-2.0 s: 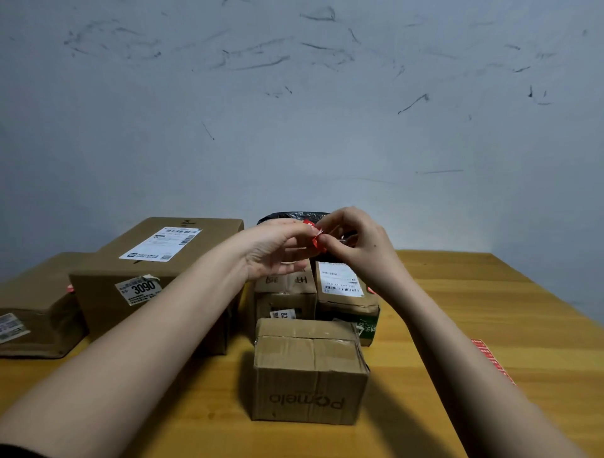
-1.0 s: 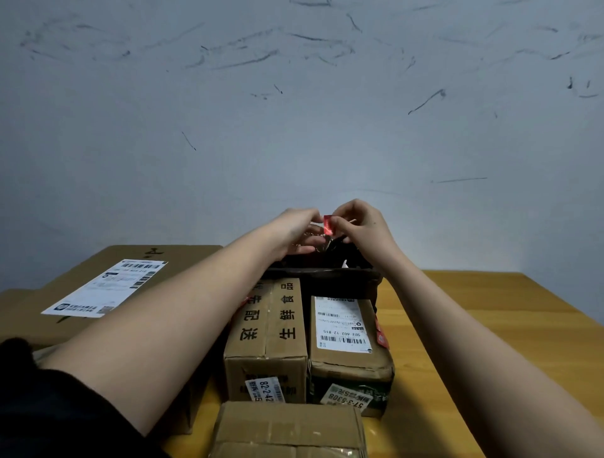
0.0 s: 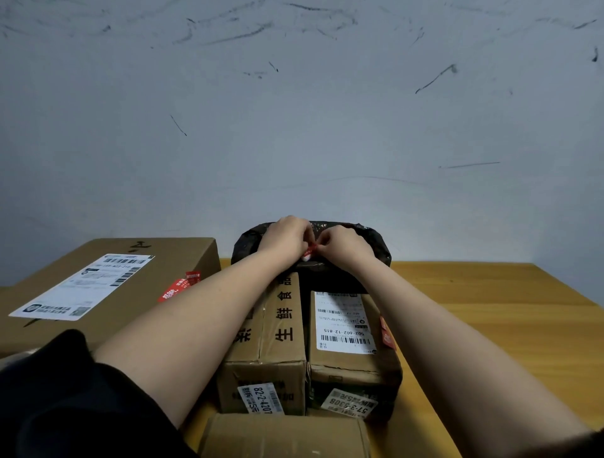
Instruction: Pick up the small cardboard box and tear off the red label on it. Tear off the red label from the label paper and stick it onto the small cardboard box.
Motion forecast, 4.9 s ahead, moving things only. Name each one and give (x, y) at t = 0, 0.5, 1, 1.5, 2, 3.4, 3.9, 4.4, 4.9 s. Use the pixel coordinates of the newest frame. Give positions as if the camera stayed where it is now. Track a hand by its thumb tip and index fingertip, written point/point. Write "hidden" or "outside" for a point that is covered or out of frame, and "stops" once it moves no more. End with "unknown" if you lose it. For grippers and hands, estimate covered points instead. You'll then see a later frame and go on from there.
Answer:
left hand: (301, 243)/(314, 241) (306, 238)/(306, 241) (316, 226)/(316, 227) (330, 271)/(342, 271) (423, 355)/(436, 345) outside/(489, 433) outside/(478, 413) outside/(470, 408) (478, 433)/(426, 372)
right hand: (314, 246)/(314, 249) (321, 246)/(322, 251) (330, 235)/(331, 242) (353, 284)/(348, 294) (455, 385)/(456, 400) (502, 417)/(517, 387) (489, 412)/(502, 384) (484, 410)/(482, 375) (495, 402)/(505, 371)

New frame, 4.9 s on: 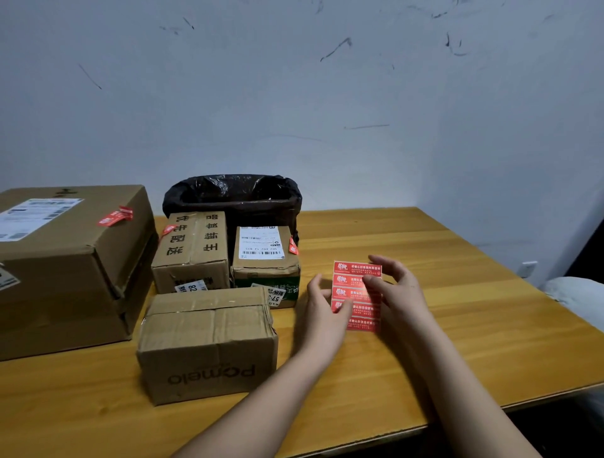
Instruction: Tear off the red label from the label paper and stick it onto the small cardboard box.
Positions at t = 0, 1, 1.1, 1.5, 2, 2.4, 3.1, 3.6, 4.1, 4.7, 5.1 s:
sheet of red labels: (357, 296) (342, 281) (338, 279) (337, 281) (337, 287) (337, 287) (335, 285) (332, 284) (336, 282) (373, 311) (368, 319)
flat red label strip: (360, 324) (346, 293) (342, 291) (342, 291) (342, 294) (340, 296) (337, 295) (336, 296) (345, 306) (368, 285) (365, 283)
left hand: (349, 297)/(320, 268) (339, 282)/(339, 277) (333, 280)/(335, 276) (332, 281)/(335, 275) (332, 285)/(337, 278) (332, 284)/(336, 278) (328, 284)/(333, 277) (325, 282)/(333, 279) (331, 285)/(338, 282) (364, 309)/(353, 286) (354, 304)/(340, 279)
right hand: (361, 279)/(366, 258) (358, 289)/(370, 277) (354, 293)/(358, 279) (354, 293)/(357, 276) (359, 294)/(358, 281) (360, 291)/(362, 284) (360, 287)/(359, 282) (360, 298)/(358, 296) (355, 306)/(358, 302) (389, 287)/(393, 286) (385, 284)/(388, 283)

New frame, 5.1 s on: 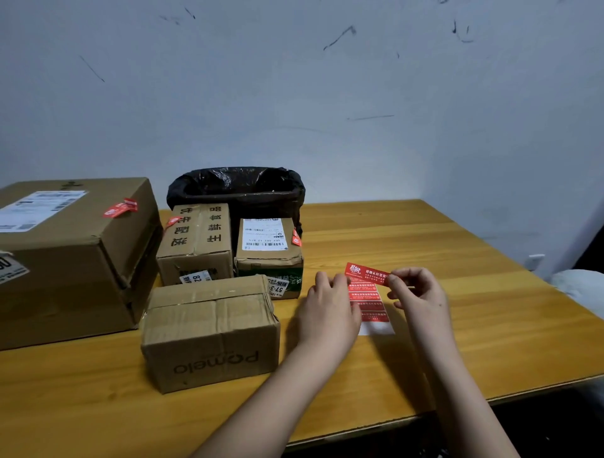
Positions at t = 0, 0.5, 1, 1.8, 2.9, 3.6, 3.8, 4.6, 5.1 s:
flat red label strip: (368, 274) (329, 226) (199, 257) (196, 292) (201, 297) (204, 298) (198, 297) stops
left hand: (357, 295)/(343, 271) (308, 210)/(304, 204) (182, 249)/(177, 235) (182, 270)/(172, 253) (189, 283)/(182, 267) (175, 288)/(180, 283) (164, 290)/(183, 279) (180, 338)/(195, 299) (157, 330)/(151, 277)
right hand: (389, 275)/(391, 274) (354, 222)/(356, 223) (237, 244)/(237, 250) (227, 274)/(235, 283) (220, 279)/(236, 287) (236, 278)/(236, 266) (250, 272)/(236, 262) (222, 326)/(226, 290) (240, 289)/(247, 256)

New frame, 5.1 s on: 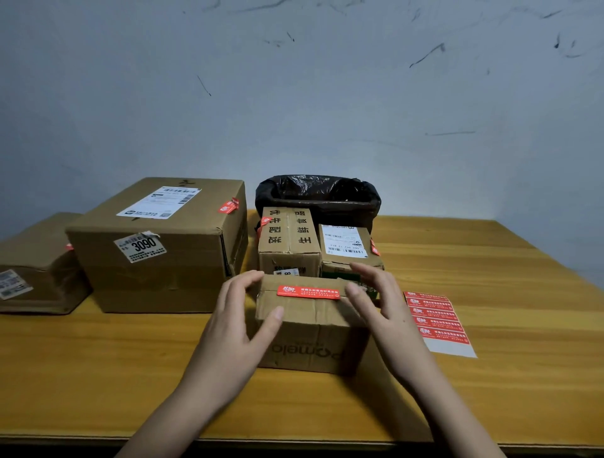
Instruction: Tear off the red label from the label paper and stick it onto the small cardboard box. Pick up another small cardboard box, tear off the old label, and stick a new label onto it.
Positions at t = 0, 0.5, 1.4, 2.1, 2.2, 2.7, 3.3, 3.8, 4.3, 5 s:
small brown Pomelo cardboard box: (311, 325) (321, 323) (451, 236) (425, 237) (424, 240) (418, 248) (402, 243) (405, 246) (412, 250) (412, 251)
sheet of red labels: (440, 324) (440, 324) (440, 324) (440, 324) (450, 325) (461, 324) (487, 316) (487, 316) (462, 299) (527, 310)
flat red label strip: (309, 293) (321, 286) (461, 199) (442, 209) (440, 212) (431, 222) (408, 226) stops
left hand: (281, 315)/(268, 268) (300, 313)/(292, 264) (434, 207)/(416, 166) (459, 344)/(444, 309) (461, 348)/(448, 313) (491, 347)/(469, 304) (430, 315)/(414, 316) (410, 283)/(404, 266) (435, 287)/(445, 243) (437, 275)/(437, 240)
right hand: (351, 289)/(345, 260) (339, 334)/(343, 265) (457, 246)/(493, 205) (424, 236)/(465, 221) (422, 238)/(464, 223) (414, 246)/(453, 231) (385, 249)/(432, 235) (398, 250)/(438, 237) (434, 299)/(456, 286) (463, 269)/(466, 251)

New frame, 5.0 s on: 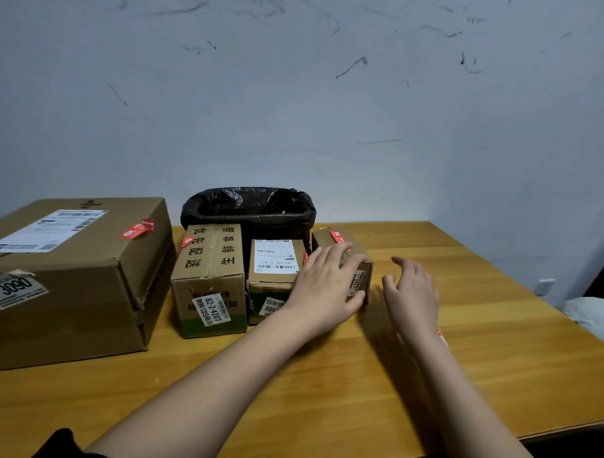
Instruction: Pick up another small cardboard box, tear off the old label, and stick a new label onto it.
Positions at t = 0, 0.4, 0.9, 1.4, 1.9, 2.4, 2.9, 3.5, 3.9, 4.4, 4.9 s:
small cardboard box with green tape: (276, 279) (276, 279) (268, 279) (261, 282) (279, 240) (280, 253) (279, 262) (249, 264) (241, 244) (242, 237) (248, 240)
red label strip with curled edges: (306, 258) (306, 258) (295, 260) (282, 263) (267, 266) (287, 246) (306, 242) (279, 239) (281, 239) (288, 242) (289, 238)
left hand: (363, 285)/(362, 250) (274, 262)/(281, 237) (239, 286)/(244, 276) (245, 271)/(247, 247) (243, 250)/(240, 207) (256, 268)/(235, 175) (247, 263)/(233, 179) (231, 276)/(197, 199) (238, 279)/(188, 209) (246, 279)/(193, 214) (248, 276)/(196, 208)
right hand: (392, 275)/(394, 257) (316, 249)/(308, 238) (252, 283)/(281, 246) (249, 280)/(281, 245) (310, 236)/(321, 218) (350, 209)/(328, 224) (347, 209)/(321, 232) (340, 227)/(333, 225) (324, 240)/(317, 219) (310, 221)/(314, 220) (316, 215)/(319, 216)

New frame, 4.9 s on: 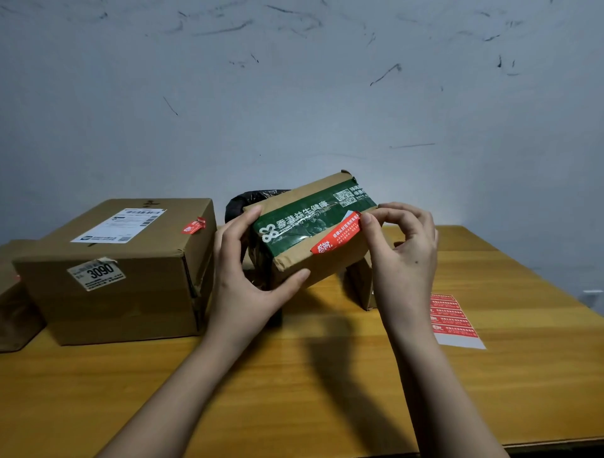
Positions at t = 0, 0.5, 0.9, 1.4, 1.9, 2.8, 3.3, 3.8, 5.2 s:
small cardboard box with green tape: (311, 232) (310, 234) (316, 242) (321, 261) (324, 265) (328, 273) (319, 327) (296, 339) (287, 338)
red label strip with curled edges: (336, 234) (336, 228) (341, 222) (344, 218) (351, 217) (368, 215) (376, 242) (345, 257) (321, 257)
left hand: (301, 267)/(257, 206) (299, 263)/(255, 207) (302, 260)/(260, 207) (310, 261)/(280, 214) (316, 263)/(287, 215) (315, 280)/(272, 221) (298, 354)/(272, 268) (265, 368)/(250, 286) (295, 262)/(295, 263)
right hand: (363, 213)/(366, 214) (368, 207)/(369, 209) (367, 211)/(376, 209) (352, 219)/(383, 207) (337, 231)/(386, 209) (356, 222)/(405, 204) (368, 246)/(412, 232) (340, 261)/(375, 245) (345, 251)/(352, 250)

